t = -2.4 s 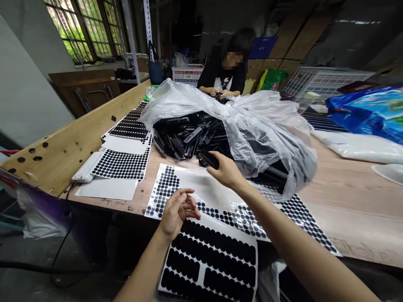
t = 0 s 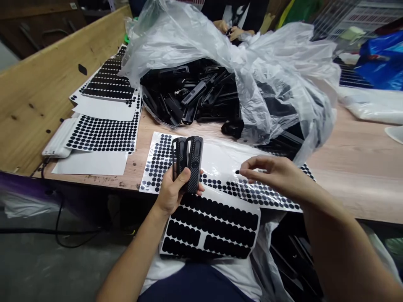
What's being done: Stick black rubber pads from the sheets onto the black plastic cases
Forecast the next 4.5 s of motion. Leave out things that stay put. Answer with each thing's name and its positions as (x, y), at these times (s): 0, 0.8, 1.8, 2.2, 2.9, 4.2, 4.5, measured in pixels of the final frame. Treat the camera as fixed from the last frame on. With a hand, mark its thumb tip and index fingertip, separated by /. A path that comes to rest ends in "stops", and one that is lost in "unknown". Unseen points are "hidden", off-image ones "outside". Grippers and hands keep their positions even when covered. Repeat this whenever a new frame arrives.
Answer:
black plastic case: (180, 161) (182, 162) (157, 154) (145, 167) (149, 176) (198, 155) (196, 154)
black plastic case: (195, 164) (196, 167) (167, 160) (164, 176) (173, 187) (213, 160) (209, 158)
sheet of oblong black pads: (212, 225) (212, 225) (212, 225) (221, 228) (210, 237) (185, 209) (185, 209)
round black rubber pad: (237, 172) (198, 167) hidden hidden hidden hidden hidden
left hand: (190, 166)/(194, 169) (194, 170)/(194, 169) (158, 158)/(174, 162) (150, 186)/(170, 181) (165, 202)/(168, 183) (213, 160)/(210, 162) (204, 155)/(204, 157)
right hand: (234, 172)/(238, 174) (193, 169)/(201, 168) (199, 202)/(201, 182) (215, 197)/(212, 188) (209, 217)/(192, 204) (218, 183)/(215, 177) (227, 189)/(228, 194)

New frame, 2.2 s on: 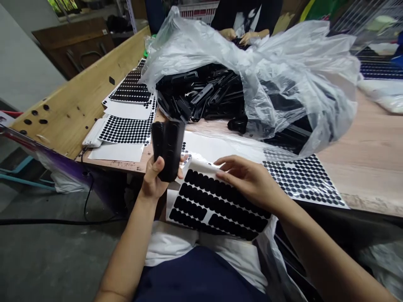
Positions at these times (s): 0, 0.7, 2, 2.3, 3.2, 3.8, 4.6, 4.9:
black plastic case: (159, 145) (161, 153) (203, 142) (201, 141) (204, 143) stops
black plastic case: (172, 150) (178, 158) (214, 145) (211, 144) (214, 149) stops
sheet of oblong black pads: (219, 201) (209, 207) (190, 189) stops
oblong black rubber pad: hidden hidden hidden (219, 176) (231, 133) (222, 135) stops
left hand: (162, 153)/(177, 157) (172, 164)/(176, 159) (213, 143)/(212, 149) (206, 141)/(208, 145) (211, 144)/(210, 149) stops
right hand: (213, 173)/(213, 168) (206, 185)/(195, 179) (221, 170)/(219, 165) (228, 173)/(228, 177) (235, 127)/(237, 135) (224, 129)/(226, 136) (222, 128)/(227, 136) (226, 132)/(226, 135)

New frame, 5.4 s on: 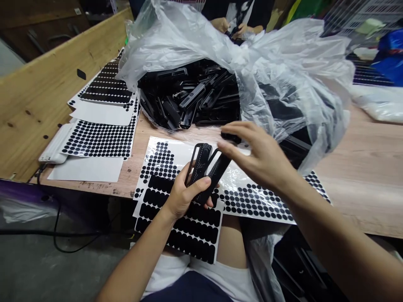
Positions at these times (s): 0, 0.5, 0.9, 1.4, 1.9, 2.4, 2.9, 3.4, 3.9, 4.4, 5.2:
black plastic case: (198, 165) (215, 174) (209, 177) (208, 176) (207, 175) (208, 176) (205, 174) (206, 181) stops
black plastic case: (213, 174) (197, 168) (196, 166) (194, 165) (193, 164) (194, 163) (192, 163) (196, 166) stops
round black rubber pad: hidden hidden hidden (227, 175) (211, 176) (210, 176) (208, 174) hidden hidden hidden hidden
oblong black rubber pad: hidden hidden hidden hidden hidden hidden (214, 203) (218, 164) (215, 166) (214, 167) hidden
left hand: (212, 175)/(206, 168) (203, 168)/(209, 175) (209, 170)/(215, 172) (207, 168)/(210, 162) (207, 168)/(212, 166) (208, 169)/(211, 168) (206, 168)/(211, 169) (205, 171)/(211, 178) stops
right hand: (217, 147)/(218, 134) (221, 152)/(220, 151) (241, 186)/(241, 190) (228, 174)/(229, 178) (210, 176)/(216, 179) (205, 176)/(214, 179) (218, 191)/(217, 191) (226, 160)/(228, 164) (218, 161)/(221, 165) (216, 162)/(218, 163) (215, 161)/(216, 146)

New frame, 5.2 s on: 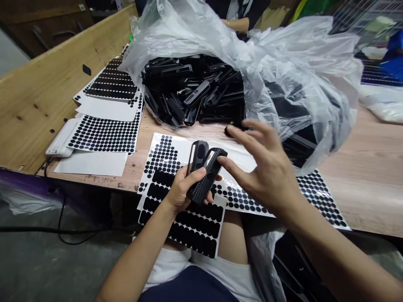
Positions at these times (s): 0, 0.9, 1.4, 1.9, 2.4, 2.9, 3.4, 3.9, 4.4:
black plastic case: (207, 176) (204, 176) (218, 167) (312, 227) hidden hidden hidden hidden hidden
black plastic case: (198, 160) (196, 162) (243, 186) (298, 215) hidden hidden hidden hidden hidden
black plastic case: hidden hidden hidden hidden hidden (278, 142) (243, 169) (202, 174) (205, 170)
right hand: (218, 155)/(219, 141) (206, 173)/(208, 157) (224, 139)/(232, 161) (288, 240)/(273, 204) (288, 156)/(277, 150) (265, 140)/(268, 130) (236, 170)/(228, 161) (242, 183)/(240, 185) (230, 182)/(235, 186)

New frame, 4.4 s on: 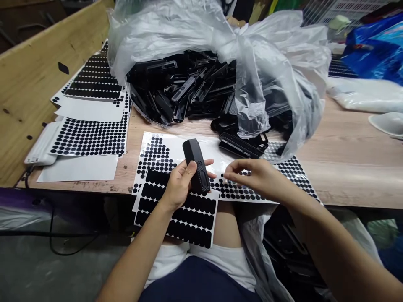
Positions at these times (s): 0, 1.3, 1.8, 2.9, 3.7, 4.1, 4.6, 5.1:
black plastic case: (196, 166) (198, 167) (198, 169) (196, 194) (197, 175) (196, 174) (195, 175) (189, 171)
round black rubber pad: (222, 175) (202, 165) hidden hidden hidden hidden hidden hidden
left hand: (197, 157)/(210, 161) (198, 163)/(208, 164) (205, 166)/(211, 165) (197, 158)/(203, 156) (201, 162)/(212, 160) (201, 164)/(210, 158) (199, 162)/(207, 158) (187, 159)/(198, 158)
right hand: (221, 175)/(225, 178) (199, 164)/(206, 169) (205, 166)/(208, 159) (202, 198)/(205, 199) (200, 177)/(197, 167) (193, 181)/(194, 165) (200, 182)/(198, 162) (208, 186)/(208, 189)

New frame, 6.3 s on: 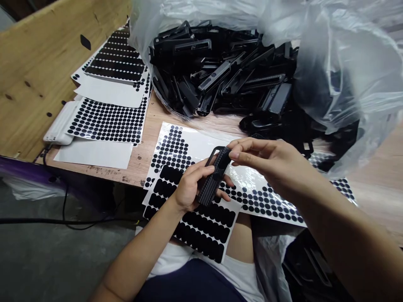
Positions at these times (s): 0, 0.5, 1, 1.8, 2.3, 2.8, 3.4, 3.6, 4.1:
black plastic case: (213, 176) (213, 176) (212, 176) (212, 176) (218, 181) (212, 167) (221, 168) (212, 163) (211, 163)
black plastic case: hidden hidden hidden hidden hidden (303, 141) (233, 179) (221, 172) (220, 171)
left hand: (218, 166)/(229, 159) (218, 166)/(229, 159) (217, 165)/(229, 161) (217, 165)/(229, 161) (235, 168)/(230, 172) (223, 164)/(219, 157) (244, 180)/(233, 172) (229, 164)/(226, 168) (222, 159)/(225, 166)
right hand: (227, 154)/(231, 158) (229, 155)/(231, 157) (226, 154)/(229, 157) (225, 153)/(227, 155) (229, 154)/(233, 133) (313, 141)/(297, 146) (246, 171)/(238, 147) (246, 173)/(245, 175) (245, 180)/(250, 183)

